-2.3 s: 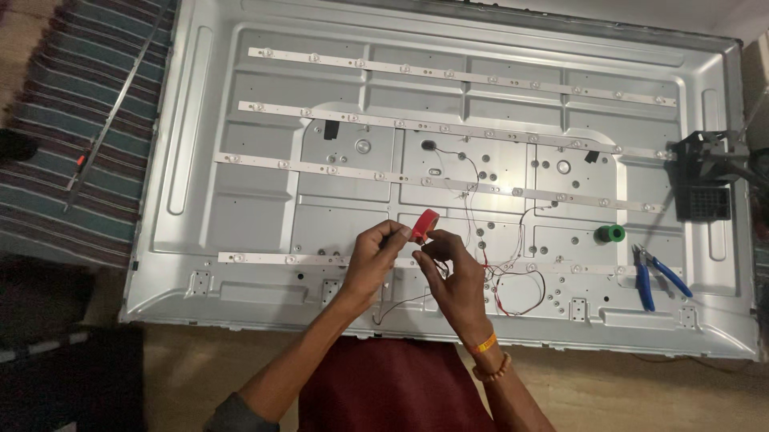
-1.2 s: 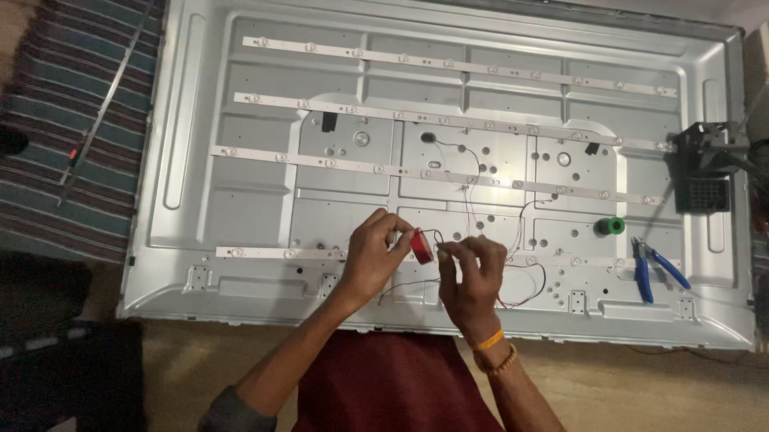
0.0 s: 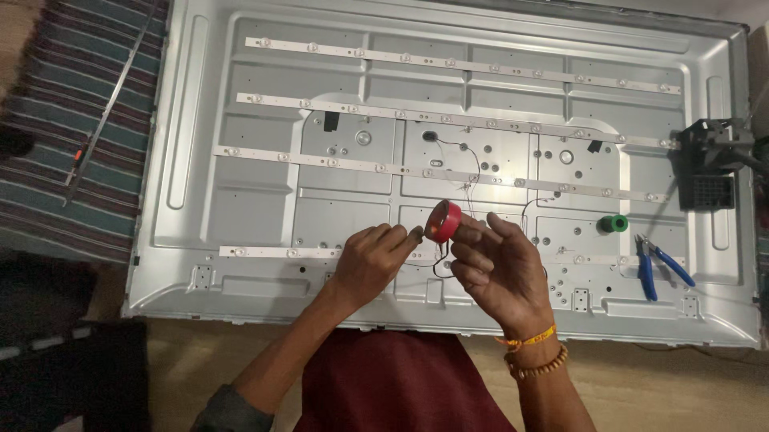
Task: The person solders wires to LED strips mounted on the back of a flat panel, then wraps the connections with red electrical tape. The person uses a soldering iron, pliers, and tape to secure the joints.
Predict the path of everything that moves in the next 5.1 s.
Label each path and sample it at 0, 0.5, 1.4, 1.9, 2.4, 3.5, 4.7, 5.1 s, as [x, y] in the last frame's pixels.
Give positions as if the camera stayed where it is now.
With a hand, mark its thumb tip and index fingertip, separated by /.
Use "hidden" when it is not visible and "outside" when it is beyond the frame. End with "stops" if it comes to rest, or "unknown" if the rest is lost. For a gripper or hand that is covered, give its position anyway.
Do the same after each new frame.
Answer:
red electrical tape roll: [442, 221] [433, 223] [457, 238] [476, 240] [475, 226] [485, 252] [453, 235] [467, 224]
thin red and black wires: [442, 256] [450, 268] [468, 252] [488, 264] [492, 262] [494, 268] [485, 243] [491, 259]
left hand: [407, 246]/[414, 232] [427, 235]/[430, 237] [455, 241]/[458, 234] [474, 237]/[477, 225] [476, 233]/[471, 234] [471, 257]/[488, 232] [454, 236]/[456, 242] [461, 218]/[468, 241]
right hand: [495, 220]/[457, 216] [434, 244]/[447, 223] [463, 247]/[466, 237] [486, 241]/[487, 231] [491, 244]/[492, 239] [494, 247]/[498, 242] [474, 262]/[480, 251] [490, 248]/[490, 241]

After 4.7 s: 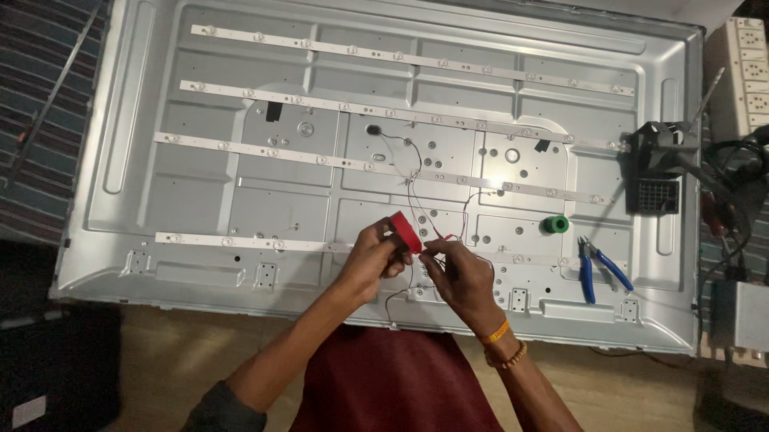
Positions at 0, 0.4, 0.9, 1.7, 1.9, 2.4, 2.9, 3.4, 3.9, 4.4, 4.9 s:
red electrical tape roll: [405, 233] [419, 222] [431, 220] [433, 218] [437, 222] [438, 249] [434, 249] [413, 266] [422, 232] [430, 269] [413, 237]
thin red and black wires: [433, 242] [434, 258] [435, 257] [434, 259] [442, 258] [447, 263] [442, 268] [438, 264] [433, 262] [443, 260] [434, 261]
left hand: [406, 234]/[408, 240] [412, 216]/[420, 240] [410, 231]/[419, 213] [416, 226]/[424, 207] [426, 240]/[418, 222] [431, 264]/[438, 222] [419, 260]/[436, 237] [417, 260]/[415, 245] [419, 237]/[418, 261] [428, 267]/[442, 247] [407, 245]/[412, 255]
right hand: [422, 260]/[427, 250] [435, 247]/[433, 240] [442, 241]/[443, 235] [438, 240]/[442, 234] [450, 233]/[455, 225] [454, 237]/[457, 240] [450, 239]/[446, 247] [430, 258]/[427, 259] [438, 247]/[439, 238] [447, 252]/[446, 252] [434, 260]/[435, 259]

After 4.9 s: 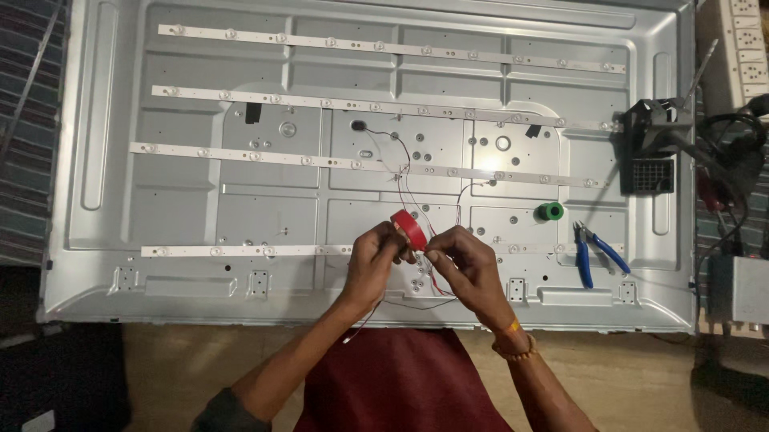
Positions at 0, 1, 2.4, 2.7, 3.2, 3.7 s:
red electrical tape roll: [408, 230] [429, 276] [445, 234] [442, 238] [436, 246] [433, 247]
blue-handled cutting pliers: [591, 248] [591, 248] [595, 237] [551, 249] [468, 253] [465, 250]
thin red and black wires: [431, 254] [432, 244] [448, 251] [446, 252] [428, 237] [428, 234]
left hand: [402, 239]/[408, 248] [426, 252]/[427, 255] [419, 226]/[420, 223] [420, 229]/[420, 228] [419, 233]/[424, 233] [422, 236]/[422, 234]
right hand: [430, 254]/[431, 252] [434, 248]/[434, 242] [576, 246]/[605, 230] [552, 255]/[543, 229] [461, 261]/[460, 231] [459, 261]/[458, 230]

